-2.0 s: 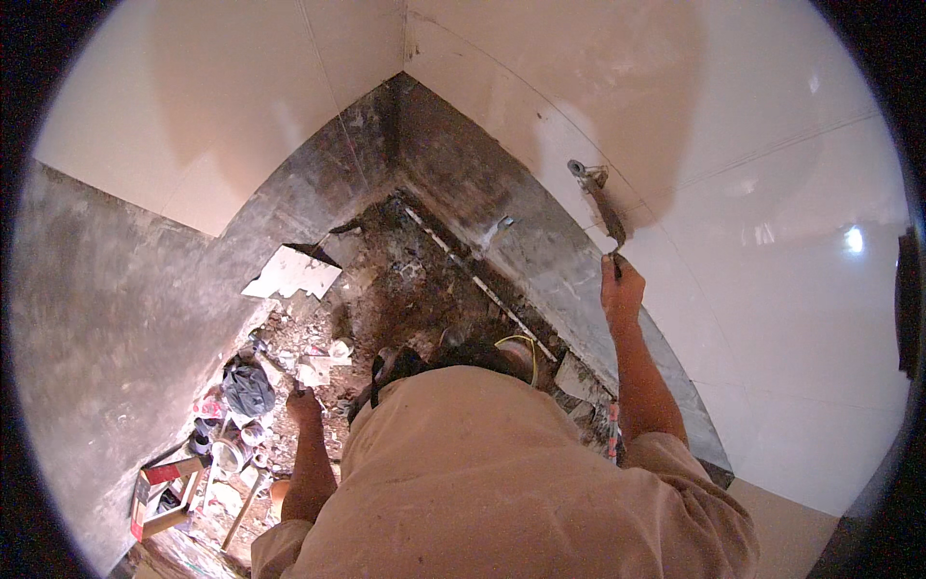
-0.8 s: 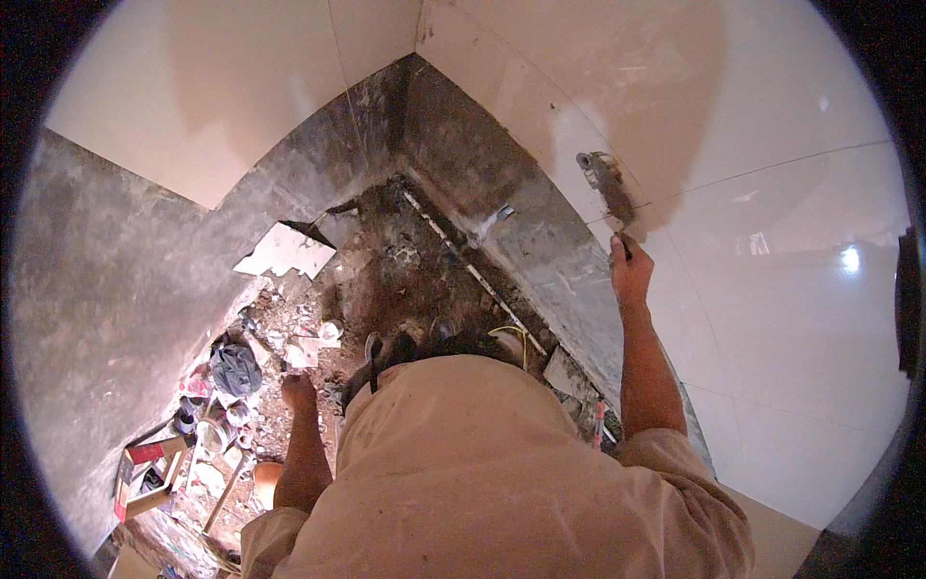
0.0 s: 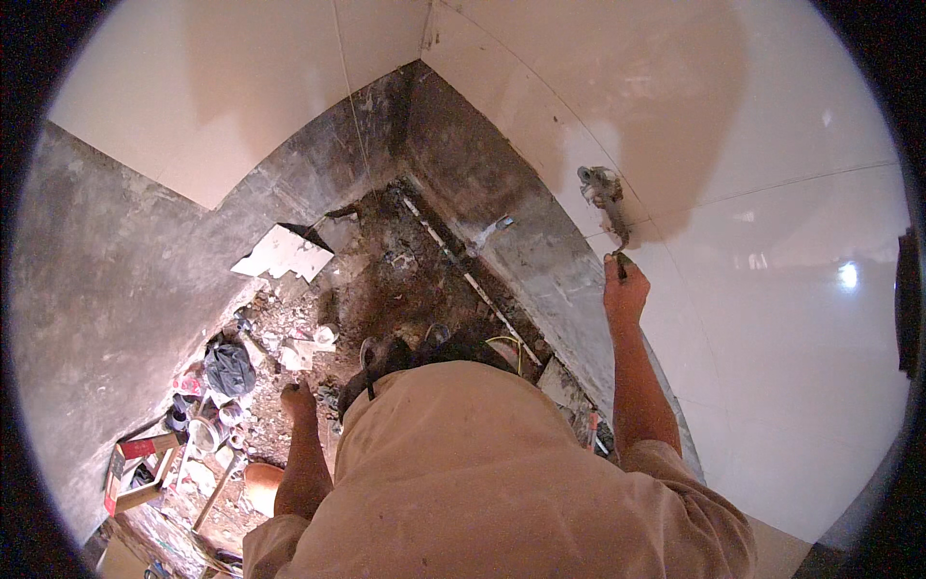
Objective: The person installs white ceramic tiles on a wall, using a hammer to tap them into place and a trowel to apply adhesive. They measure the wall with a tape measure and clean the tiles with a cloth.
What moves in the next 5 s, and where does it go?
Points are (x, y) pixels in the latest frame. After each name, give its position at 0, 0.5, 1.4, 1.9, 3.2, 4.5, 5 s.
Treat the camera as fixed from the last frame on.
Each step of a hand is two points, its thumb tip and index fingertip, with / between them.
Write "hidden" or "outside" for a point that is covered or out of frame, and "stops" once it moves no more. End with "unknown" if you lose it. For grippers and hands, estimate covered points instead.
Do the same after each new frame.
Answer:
metal trowel with wooden handle: (613, 217) (616, 218) (619, 233) (530, 135) (491, 448) (482, 378) (482, 378)
left hand: (306, 378)/(302, 388) (303, 372)/(302, 379) (300, 376)/(299, 385) (299, 388)/(299, 390) (275, 268)/(272, 273) (356, 351)/(353, 331) (429, 319)/(423, 305)
right hand: (609, 257)/(616, 257) (614, 249)/(619, 249) (609, 265)/(613, 266) (516, 183)/(525, 182) (486, 463)/(492, 458) (439, 538)/(438, 534) (420, 557)/(413, 553)

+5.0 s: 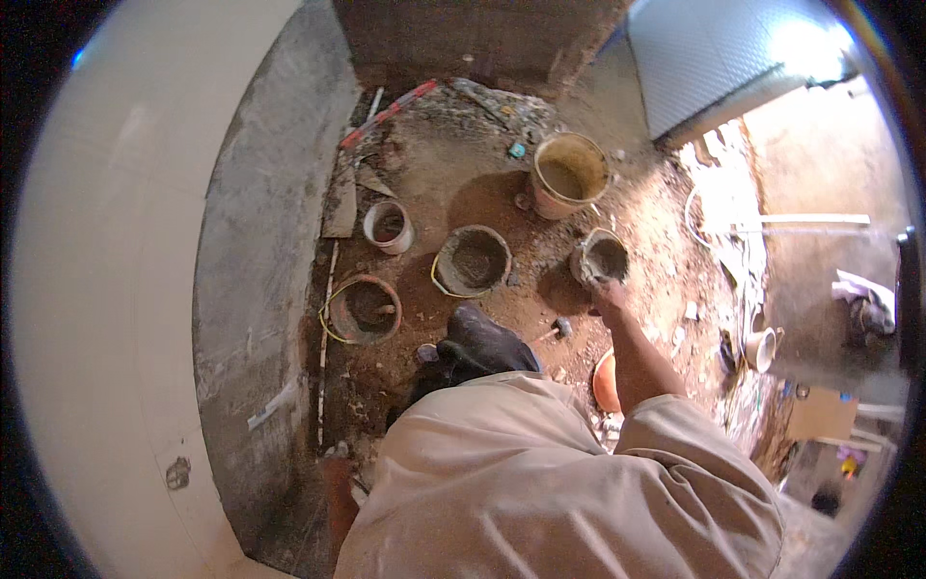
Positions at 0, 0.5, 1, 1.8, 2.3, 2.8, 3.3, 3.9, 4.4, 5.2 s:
turquoise tape measure: (517, 149) (517, 149) (517, 149) (517, 149) (517, 149) (517, 149) (517, 149) (517, 149) (517, 148) (497, 239)
left hand: (343, 447)/(343, 447) (327, 403)/(329, 406) (416, 299)/(415, 314) (535, 203)/(531, 215) (533, 209)/(537, 215) (538, 204)/(537, 210) (531, 211)/(530, 213) (562, 198)/(559, 198) (479, 349)/(478, 361) (506, 226)/(495, 228)
right hand: (587, 278)/(587, 283) (580, 350)/(584, 359) (604, 190)/(585, 192) (558, 217)/(559, 220) (537, 208)/(539, 210) (555, 207)/(557, 209) (542, 183)/(542, 186) (548, 132)/(548, 131) (532, 142)/(528, 140) (499, 182)/(497, 184)

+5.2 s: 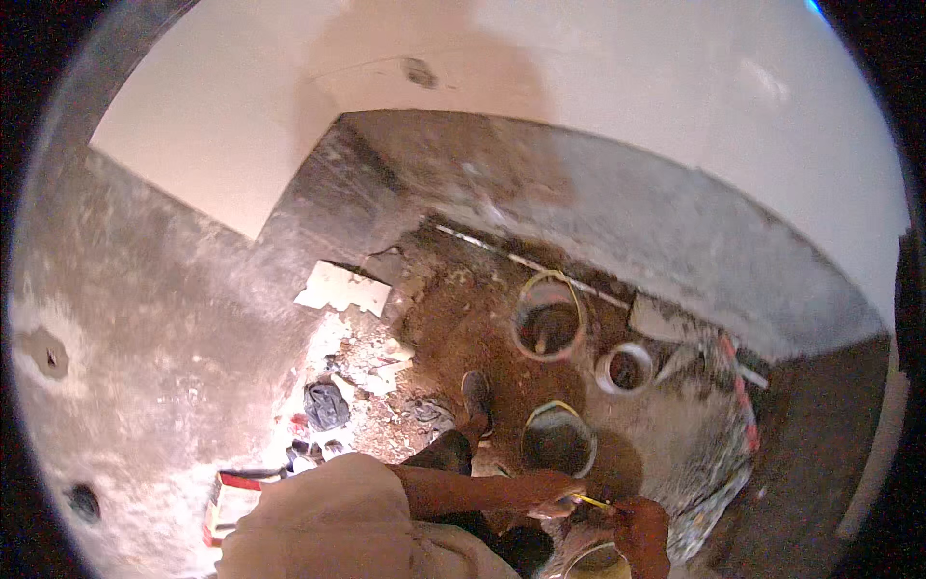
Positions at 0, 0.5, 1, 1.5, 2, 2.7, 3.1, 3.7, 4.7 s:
turquoise tape measure: (558, 502) (317, 328) (296, 349) (287, 338) (282, 332) (275, 323) (267, 272) (222, 278) (219, 290)
left hand: (570, 512)/(574, 498) (379, 344)/(390, 335) (322, 333)/(328, 340) (306, 342)/(310, 351) (304, 385)/(311, 393) (288, 332)/(294, 344) (285, 262)/(289, 271) (225, 263)/(229, 268) (225, 277)/(230, 285)
right hand: (620, 518)/(619, 514) (503, 288)/(509, 261) (339, 271)/(349, 262) (340, 130)/(343, 107) (314, 97)/(311, 95) (363, 189)/(365, 193) (314, 196)/(315, 206) (377, 135)/(378, 139) (373, 179)/(378, 186)

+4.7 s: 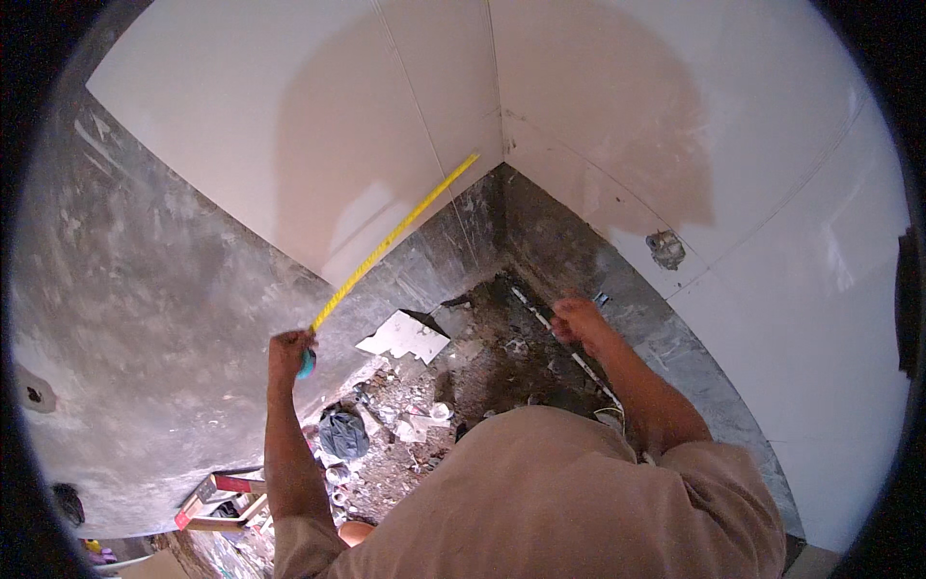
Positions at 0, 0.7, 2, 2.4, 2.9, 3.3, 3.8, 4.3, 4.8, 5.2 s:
turquoise tape measure: (305, 362) (321, 280) (308, 299) (314, 301) (317, 288) (322, 357) (343, 321) (346, 310) (352, 343) (390, 459)
left hand: (309, 332)/(312, 341) (325, 251)/(325, 256) (314, 274)/(310, 274) (308, 273)/(307, 276) (310, 273)/(308, 279) (323, 338)/(321, 346) (344, 300)/(340, 308) (345, 296)/(343, 301) (352, 316)/(351, 323) (397, 444)/(396, 449)
right hand: (553, 306)/(551, 313) (663, 440)/(655, 444) (493, 124)/(489, 125) (492, 123)/(489, 129) (496, 125)/(490, 130) (487, 186)/(482, 192) (496, 175)/(494, 177) (502, 170)/(500, 176) (502, 177)/(499, 180) (473, 285)/(470, 286)

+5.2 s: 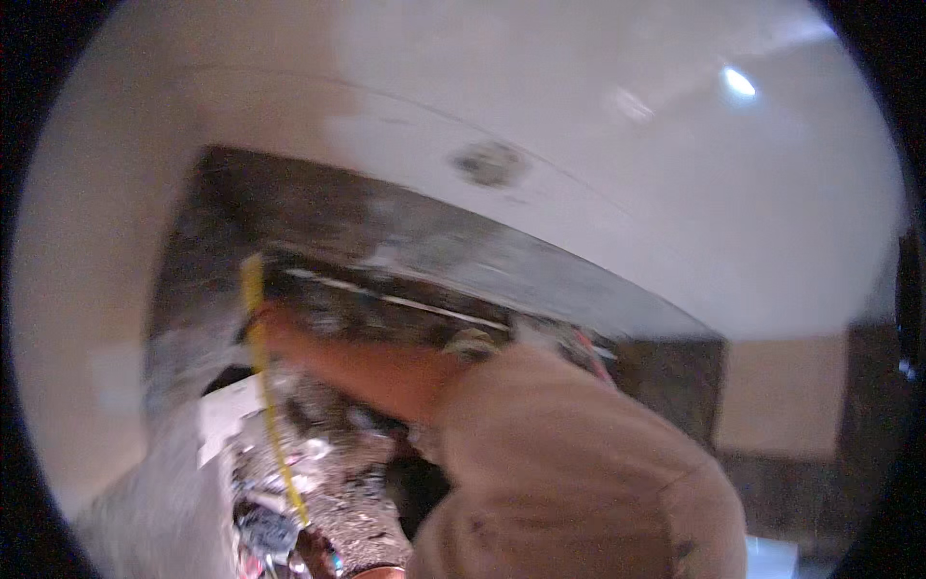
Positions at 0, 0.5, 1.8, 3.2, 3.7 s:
turquoise tape measure: (331, 560) (333, 528) (516, 552) (418, 447) hidden
left hand: (314, 527)/(316, 531) (309, 489)/(321, 494) (294, 443)/(281, 444) (441, 523)/(423, 520) (376, 477)/(378, 483)
right hand: (251, 323)/(248, 326) (319, 423)/(333, 425) (526, 548)/(524, 550) (415, 450)/(413, 436) (421, 464)/(421, 460)

